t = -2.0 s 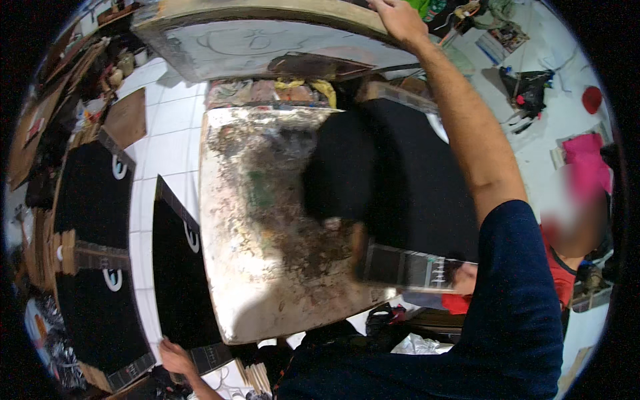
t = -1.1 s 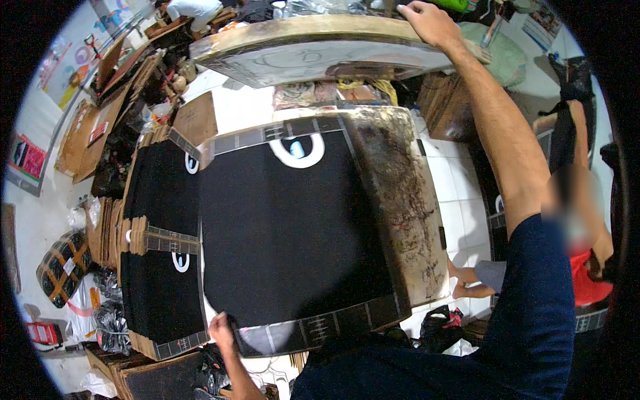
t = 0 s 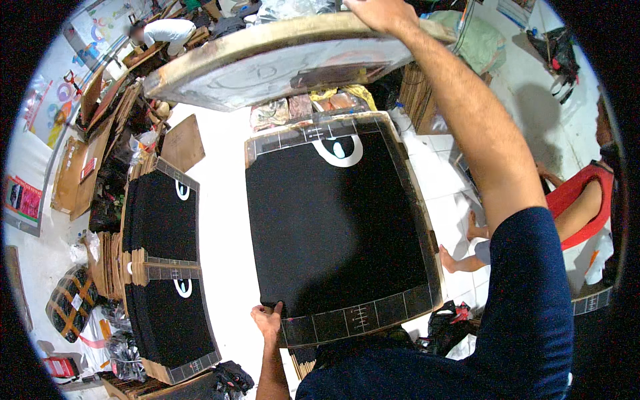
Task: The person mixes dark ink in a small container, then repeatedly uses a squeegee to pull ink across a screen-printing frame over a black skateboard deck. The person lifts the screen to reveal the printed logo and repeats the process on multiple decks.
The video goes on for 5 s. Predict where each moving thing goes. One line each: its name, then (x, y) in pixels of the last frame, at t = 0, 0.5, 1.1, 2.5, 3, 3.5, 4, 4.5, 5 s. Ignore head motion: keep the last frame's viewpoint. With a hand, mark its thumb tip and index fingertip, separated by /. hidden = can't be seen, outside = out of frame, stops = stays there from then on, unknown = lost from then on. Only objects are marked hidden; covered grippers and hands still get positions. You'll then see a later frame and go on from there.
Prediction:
wooden screen-printing frame: (295, 65) (332, 172) (326, 185) (326, 185) (329, 185) (329, 183) (333, 181) (317, 101) (306, 70)
ink-stained squeegee: hidden (339, 105) (334, 125) (353, 159) (354, 155) (343, 131) (341, 114) hidden hidden
board with black printed fabric: (340, 228) (354, 269) stops
left hand: (280, 304)/(261, 307) (238, 232)/(254, 223) (324, 268)/(304, 250) (322, 269)/(305, 251) (313, 261)/(305, 246) (312, 262)/(306, 247) (319, 257)/(305, 242) (233, 264)/(213, 260) (297, 353)/(291, 349)
right hand: (350, 1)/(360, 3) (375, 184)/(377, 177) (338, 133)/(335, 112) (358, 169)/(352, 158) (352, 163)/(351, 154) (343, 142)/(339, 130) (370, 207)/(373, 194) (366, 49)/(375, 47) (370, 18)/(381, 18)

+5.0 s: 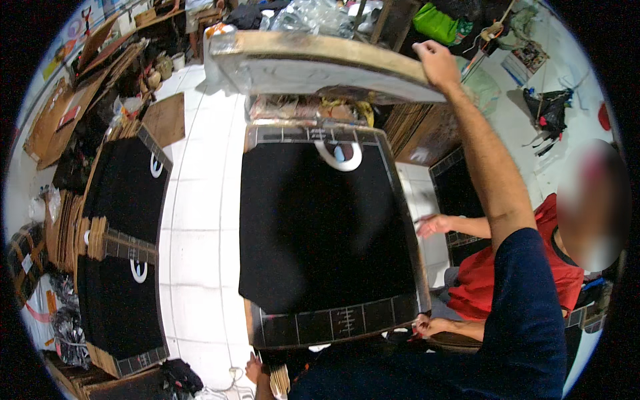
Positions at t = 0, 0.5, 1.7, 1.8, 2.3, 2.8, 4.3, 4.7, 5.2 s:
wooden screen-printing frame: (325, 72) (328, 69) (341, 71) (341, 70) (327, 60) (353, 81) (320, 183) stops
ink-stained squeegee: hidden hidden hidden hidden hidden hidden (351, 154) (342, 133) (358, 172)
board with black printed fabric: hidden (223, 273) (330, 235) (334, 235) (331, 234) (342, 227) (348, 237) stops
left hand: (257, 357)/(251, 353) (201, 335)/(202, 336) (248, 312)/(235, 310) (252, 309)/(238, 307) (250, 306)/(227, 305) (254, 286)/(226, 285) (303, 269)/(285, 244) stops
right hand: (414, 44)/(419, 47) (412, 38)/(416, 40) (412, 32)/(412, 37) (411, 28)/(411, 33) (408, 13)/(415, 21) (408, 53)/(408, 58) (349, 159)/(347, 148) (343, 138)/(340, 128) (355, 181)/(351, 172)

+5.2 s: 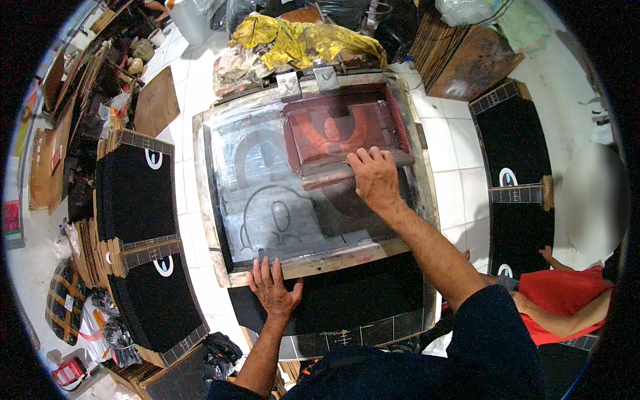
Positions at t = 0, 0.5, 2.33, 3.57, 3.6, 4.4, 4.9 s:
wooden screen-printing frame: (310, 180) (313, 185) (290, 8) (281, 19) (280, 14) (260, 11) (256, 8)
ink-stained squeegee: (357, 170) (355, 144) hidden hidden hidden hidden hidden
board with black printed fabric: hidden hidden (268, 269) (249, 263) (267, 258) (326, 242) (326, 233)
left hand: (298, 278)/(277, 259) (286, 281)/(277, 264) (282, 331)/(273, 328) (203, 341)/(210, 343) (208, 335)/(215, 338) (262, 316)/(243, 318) (263, 310)/(240, 309)
right hand: (359, 170)/(352, 160) (357, 148)/(350, 133) outside outside outside unknown

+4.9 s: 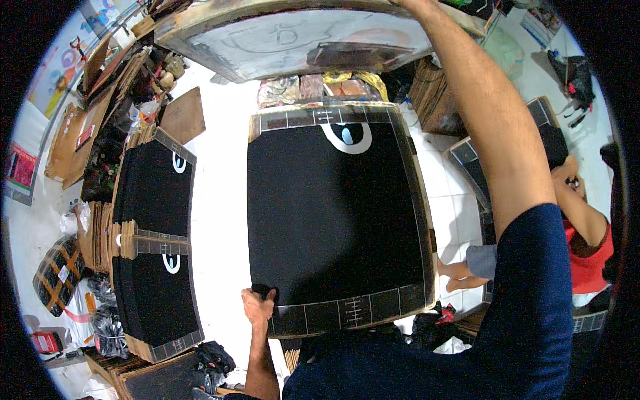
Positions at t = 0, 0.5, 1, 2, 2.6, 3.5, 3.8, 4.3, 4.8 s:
wooden screen-printing frame: (315, 40) (336, 113) (329, 173) (329, 173) (329, 173) (329, 173) (333, 170) (334, 169) (341, 168)
ink-stained squeegee: hidden (362, 72) (362, 72) (365, 131) (356, 117) (366, 141) (366, 135) (354, 114) (355, 101)
board with black printed fabric: (338, 220) (356, 224) stops
left hand: (274, 292)/(251, 292) (243, 215)/(237, 198) (287, 236)/(300, 235) (306, 253)/(289, 230) (307, 257)/(291, 234) (306, 252)/(291, 230) (296, 251)/(291, 233) (300, 250)/(292, 233) (307, 243)/(291, 226)
right hand: outside (388, 84)/(391, 82) (365, 139)/(368, 120) (363, 158)/(359, 145) (355, 137)/(354, 129) (364, 158)/(360, 151) (364, 149)/(360, 139) (350, 126)/(346, 112) (362, 203)/(368, 187)

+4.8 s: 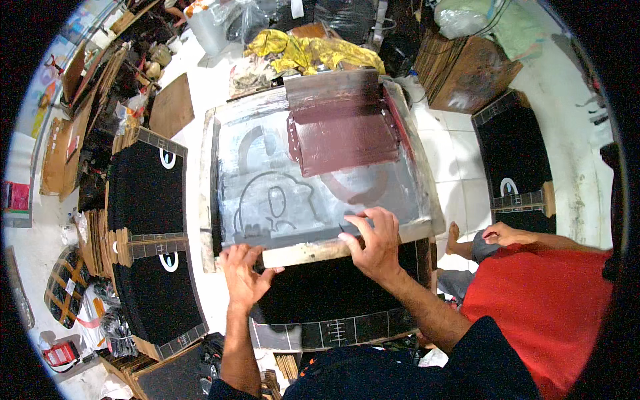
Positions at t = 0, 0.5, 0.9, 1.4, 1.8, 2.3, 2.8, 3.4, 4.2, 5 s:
wooden screen-printing frame: (320, 175) (296, 47) (309, 8) (295, 2) (291, 12) (289, 14) (275, 21) (267, 14) (253, 2) outside
board with black printed fabric: hidden hidden (272, 270) (227, 279) (146, 328) (196, 272) (321, 236) (323, 234) (322, 220) (330, 291)
left hand: (280, 270)/(261, 250) (221, 277)/(208, 276) (283, 336)/(284, 335) (227, 329)/(228, 328) outside (159, 355)/(165, 357) (240, 302)/(243, 308) (257, 311)/(241, 316) (256, 285)/(228, 278) (348, 134)/(323, 98)
right hand: (344, 224)/(351, 204) outside outside outside outside outside outside unknown

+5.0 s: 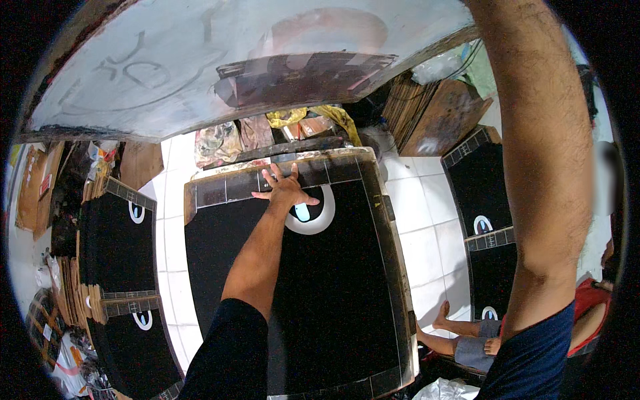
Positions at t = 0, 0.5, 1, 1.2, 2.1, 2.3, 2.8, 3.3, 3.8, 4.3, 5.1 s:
wooden screen-printing frame: (224, 69) (235, 65) (212, 96) (191, 124) (283, 251) stops
ink-stained squeegee: hidden hidden hidden hidden (301, 163) (302, 169) (280, 200) (317, 226) (315, 180) (300, 174) (313, 200)
left hand: (319, 205)/(292, 165) (317, 195)/(300, 171) (397, 297)/(391, 263) (344, 270)/(323, 236) (278, 346)/(248, 328) (276, 349)/(250, 331) (274, 350)/(248, 332) stops

